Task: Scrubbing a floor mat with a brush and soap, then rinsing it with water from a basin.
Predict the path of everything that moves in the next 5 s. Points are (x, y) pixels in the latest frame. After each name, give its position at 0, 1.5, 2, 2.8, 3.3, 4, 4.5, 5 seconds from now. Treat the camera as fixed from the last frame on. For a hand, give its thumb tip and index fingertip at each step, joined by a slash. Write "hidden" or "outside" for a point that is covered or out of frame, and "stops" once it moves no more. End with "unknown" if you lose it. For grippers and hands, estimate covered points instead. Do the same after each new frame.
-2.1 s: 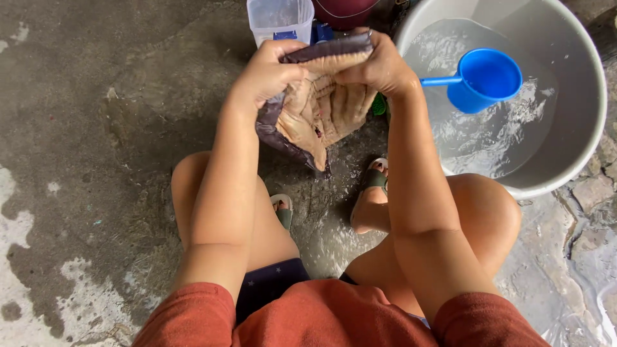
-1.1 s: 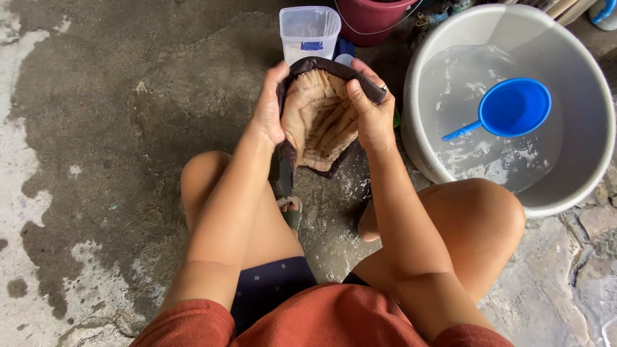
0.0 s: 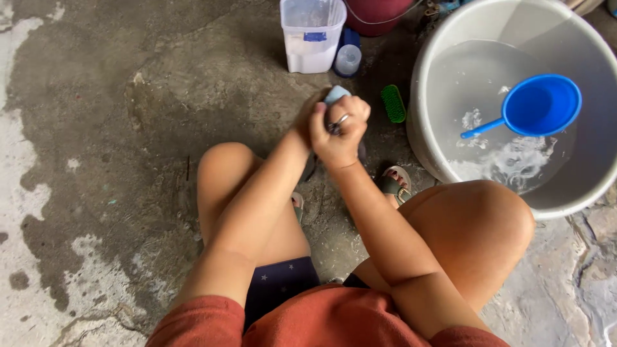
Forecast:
light blue and tan floor mat: (335, 108) (334, 115) (331, 120) (330, 112) (366, 84) (345, 103) (342, 112) (343, 141)
left hand: (325, 85)/(331, 99) (304, 67)/(302, 79) (329, 127)/(336, 88) (309, 80)/(317, 60) (367, 139)/(310, 69) (361, 132)/(355, 96) (365, 127)/(348, 106) (353, 148)/(361, 115)
right hand: (316, 105)/(327, 124) (372, 85)/(378, 71) (329, 97)/(345, 86) (349, 97)/(349, 82) (388, 61)/(385, 66) (362, 85)/(371, 45) (343, 92)/(355, 77) (343, 115)/(368, 105)

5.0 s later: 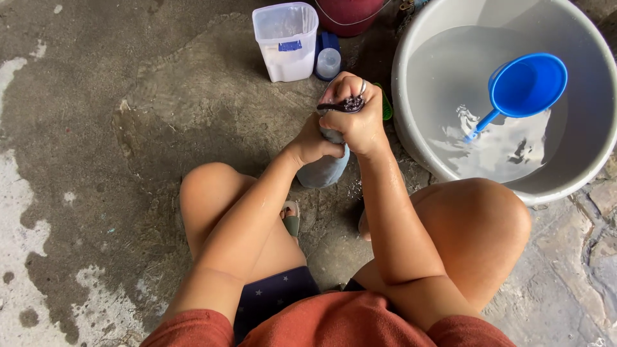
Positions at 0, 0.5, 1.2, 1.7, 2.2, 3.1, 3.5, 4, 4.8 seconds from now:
light blue and tan floor mat: (330, 145) (326, 155) (295, 116) (303, 114) (318, 111) (392, 83) (389, 97) (348, 85) (285, 95)
left hand: (341, 150)/(346, 117) (336, 153)/(351, 119) (285, 66)/(298, 68) (318, 92)/(308, 82) (339, 105)/(321, 75) (346, 152)/(346, 121) (337, 171)/(342, 151) (334, 154)/(340, 112) (287, 73)/(294, 69)
right hand: (325, 119)/(349, 107) (324, 120)/(340, 102) (333, 139)/(285, 136) (280, 144)/(287, 119) (290, 130)/(302, 114) (370, 112)/(363, 73) (383, 124)/(367, 91) (370, 70)/(357, 62) (301, 156)/(287, 117)

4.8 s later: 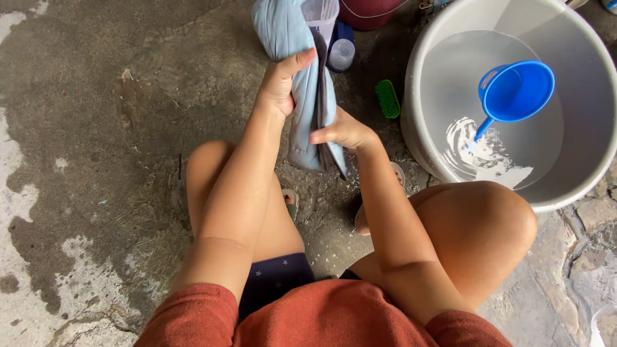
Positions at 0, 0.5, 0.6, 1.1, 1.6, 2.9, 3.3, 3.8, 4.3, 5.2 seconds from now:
light blue and tan floor mat: (304, 77) (290, 62) (292, 59) (388, 53) (395, 60) (373, 116) (387, 104) (373, 97) (371, 91) (367, 101)
blue plastic water dipper: (517, 92) (517, 92) (517, 92) (517, 92) (517, 92) (517, 92) (517, 92) (493, 82) (470, 78) (457, 12)
left hand: (310, 54)/(315, 50) (311, 51)/(307, 50) (315, 50)/(314, 51) (349, 148)/(349, 60) (358, 126)/(359, 97) (361, 110)/(362, 82) (383, 41)/(375, 60) (377, 89)/(367, 86) (396, 65)/(380, 74) (382, 104)/(375, 86)
right hand: (315, 140)/(301, 101) (290, 115)/(323, 92) (292, 117)/(326, 94) (368, 83)/(394, 48) (391, 83)/(386, 67) (399, 82)/(377, 98) (467, 80)/(470, 86) (467, 107)/(477, 113) (448, 109)/(455, 120) (422, 52)/(434, 52)

